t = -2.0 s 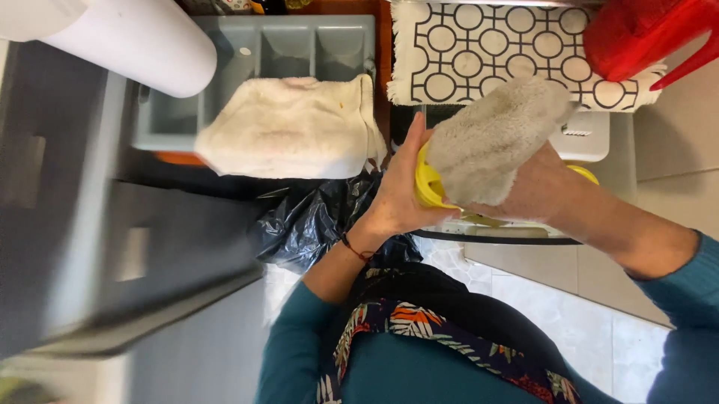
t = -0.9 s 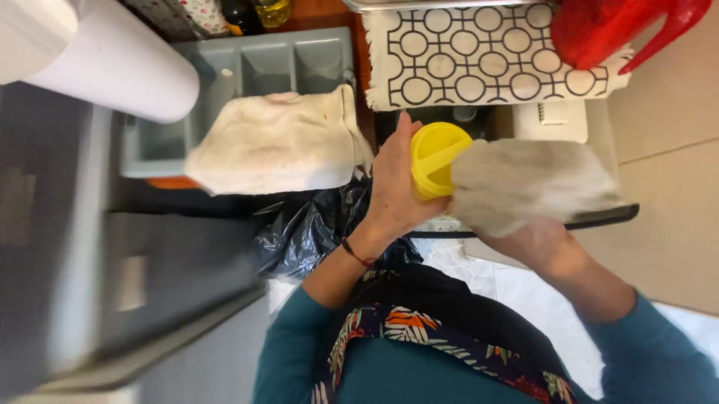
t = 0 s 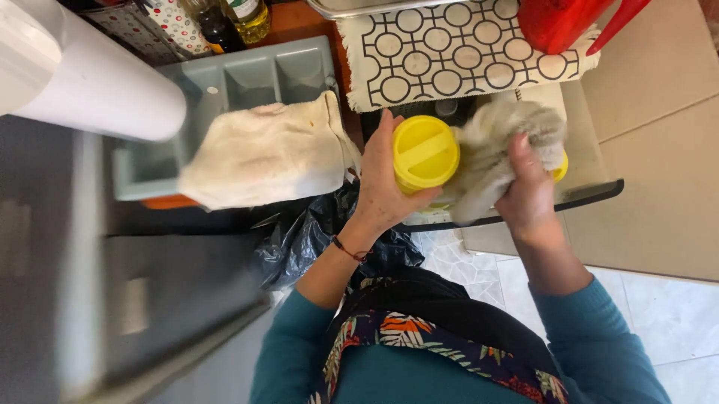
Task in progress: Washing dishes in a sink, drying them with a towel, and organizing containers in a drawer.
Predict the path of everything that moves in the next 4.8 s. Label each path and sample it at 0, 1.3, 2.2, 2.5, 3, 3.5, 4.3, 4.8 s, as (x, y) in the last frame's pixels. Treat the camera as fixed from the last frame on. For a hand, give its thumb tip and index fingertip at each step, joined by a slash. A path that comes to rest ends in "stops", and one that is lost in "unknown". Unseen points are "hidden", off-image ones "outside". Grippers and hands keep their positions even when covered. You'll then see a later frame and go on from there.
grey cleaning cloth: (500, 151) (468, 131) (455, 127) (484, 127) (528, 177) (480, 162) (442, 137) (437, 96)
yellow lidded container: (425, 154) (457, 193) (456, 196) (460, 189) (442, 173) (445, 165) (427, 187) (435, 168)
left hand: (445, 187)/(383, 113) (468, 218)/(441, 139) (469, 218)/(440, 135) (471, 220)/(444, 134) (449, 209)/(425, 135) (466, 194)/(443, 130) (465, 191)/(423, 128) (460, 199)/(428, 135)
right hand: (518, 130)/(497, 109) (484, 110)/(521, 85) (461, 136)/(496, 94) (479, 143)/(516, 101) (468, 186)/(494, 138) (463, 211)/(472, 166) (427, 185)/(448, 137) (424, 121)/(440, 122)

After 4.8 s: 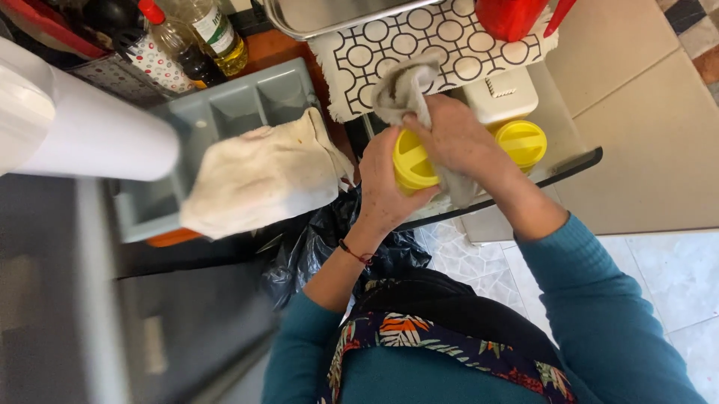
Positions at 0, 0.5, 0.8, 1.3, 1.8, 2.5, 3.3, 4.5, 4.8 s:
grey cleaning cloth: (407, 94) (451, 134) (424, 180) (448, 180) (437, 231) (595, 175) (633, 167) (598, 164) (619, 134)
yellow lidded container: (415, 160) (418, 159) (378, 144) (379, 190) (388, 172) (418, 137) (399, 139) stops
yellow lidded container: (519, 146) (519, 146) (519, 146) (519, 146) (519, 146) (519, 146) (551, 133) (564, 134) (638, 81)
left hand: (443, 187)/(402, 131) (436, 188)/(388, 126) (397, 165)/(358, 127) (386, 236)/(345, 157) (410, 223)/(342, 169) (432, 160)/(410, 133) (498, 168)/(518, 130) (528, 180)/(557, 115) (584, 174)/(578, 60)
right hand: (398, 119)/(414, 118) (441, 155)/(438, 139) (384, 189)/(394, 164) (405, 116)/(368, 127) (444, 123)/(422, 160) (674, 153)/(562, 143) (673, 175)/(657, 153) (597, 164)/(603, 152) (574, 137)/(595, 113)

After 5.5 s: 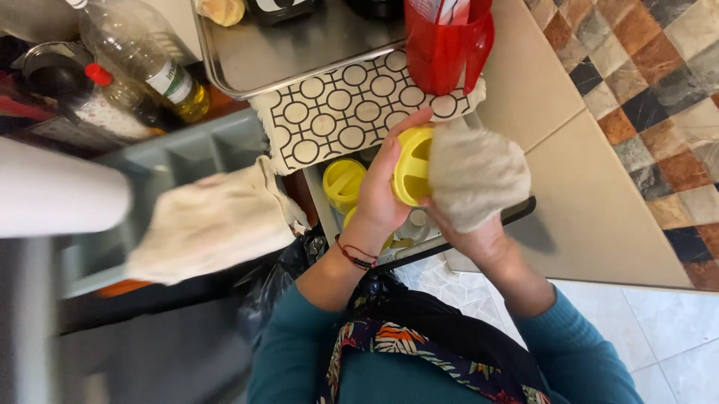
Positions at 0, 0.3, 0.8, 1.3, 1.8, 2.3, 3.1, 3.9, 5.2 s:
grey cleaning cloth: (476, 174) (464, 175) (451, 170) (447, 165) (446, 199) (431, 206) (455, 174) (451, 185) (587, 232)
yellow lidded container: (418, 167) (408, 170) (400, 161) (391, 165) (398, 164) (389, 160) (381, 160) (443, 152) (469, 198)
left hand: (393, 142)/(424, 109) (403, 149)/(423, 120) (396, 146)/(415, 121) (384, 147)/(398, 126) (379, 148)/(403, 119) (384, 160)/(403, 126) (348, 146)/(381, 116) (431, 187)/(451, 131) (454, 220)/(477, 176)
right hand: (420, 200)/(444, 168) (414, 212)/(422, 170) (412, 203)/(420, 173) (431, 178)/(437, 158) (401, 226)/(412, 201) (431, 182)/(423, 172) (455, 197)/(474, 166) (465, 131)/(458, 119) (587, 227)/(594, 207)

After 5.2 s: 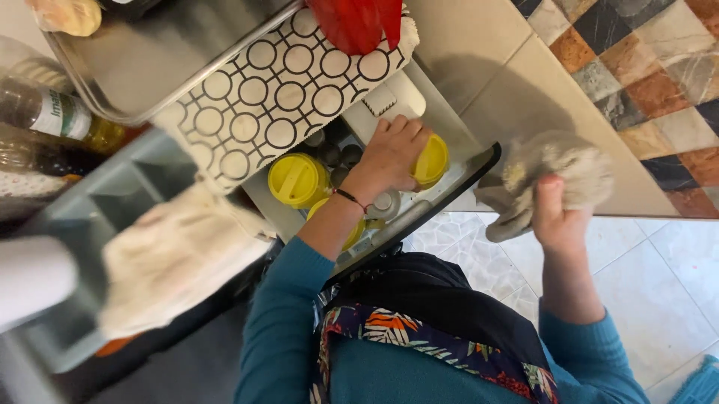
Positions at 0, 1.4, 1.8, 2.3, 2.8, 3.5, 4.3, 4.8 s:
grey cleaning cloth: (553, 180) (422, 191) (373, 135) (282, 27) (309, 20) (277, 7) (255, 60) (270, 18)
yellow lidded container: (427, 159) (393, 124) hidden hidden hidden hidden hidden hidden
plastic drawer with black handle: (365, 177) (364, 154) (324, 157) (297, 160) (297, 160) (297, 160) (297, 160) hidden
left hand: (417, 189)/(429, 134) (313, 227)/(285, 186) (250, 151)/(217, 127) (241, 150)/(226, 128) (229, 147)/(224, 132) (242, 150)/(223, 137) (230, 157)/(221, 144) (236, 152)/(229, 132)
right hand: (551, 175)/(555, 149) (384, 206)/(403, 184) (328, 159)/(354, 141) (218, 41)/(265, 4) (259, 16)/(273, 5) (238, 14)/outside (211, 87)/(218, 88) (263, 42)/(275, 41)

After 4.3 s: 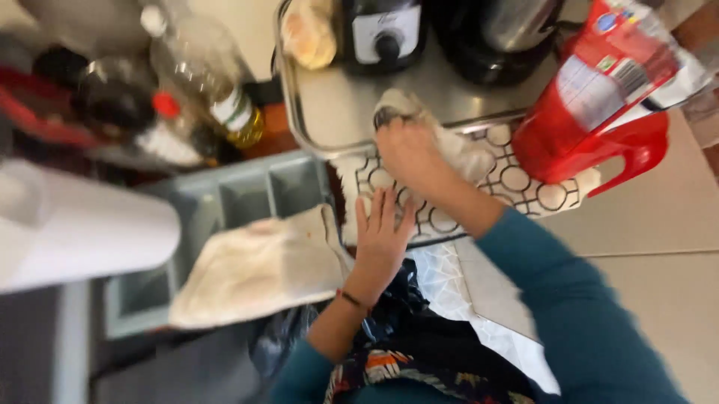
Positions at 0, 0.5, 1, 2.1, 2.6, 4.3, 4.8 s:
grey cleaning cloth: (436, 135) (459, 105) (446, 95) (385, 106) (446, 90) (471, 99) (471, 99)
left hand: (406, 216)/(412, 204) (406, 211)/(418, 195) (414, 212)/(420, 193) (342, 157)/(305, 123) (320, 165)/(294, 126) (398, 172)/(385, 131) (394, 177)/(384, 138)
right hand: (396, 144)/(401, 146) (455, 125)/(463, 128) (439, 90)/(440, 86) (318, 112)/(314, 99) (402, 107)/(395, 90) outside unknown

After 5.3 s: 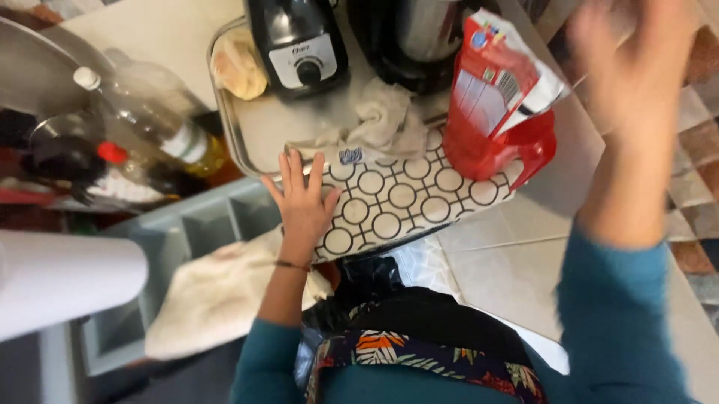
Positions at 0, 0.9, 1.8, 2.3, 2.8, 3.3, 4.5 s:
grey cleaning cloth: (376, 123) (376, 123) (443, 98) (469, 86) (372, 116) (358, 270) outside
red pitcher holding a bag: (494, 118) (341, 82) (252, 113) (252, 113) (252, 113) (252, 113) hidden
left hand: (341, 189)/(321, 157) (409, 182)/(397, 142) (345, 197)/(325, 166) (349, 197)/(327, 167) (349, 192)/(326, 164) (308, 238)/(306, 234) outside

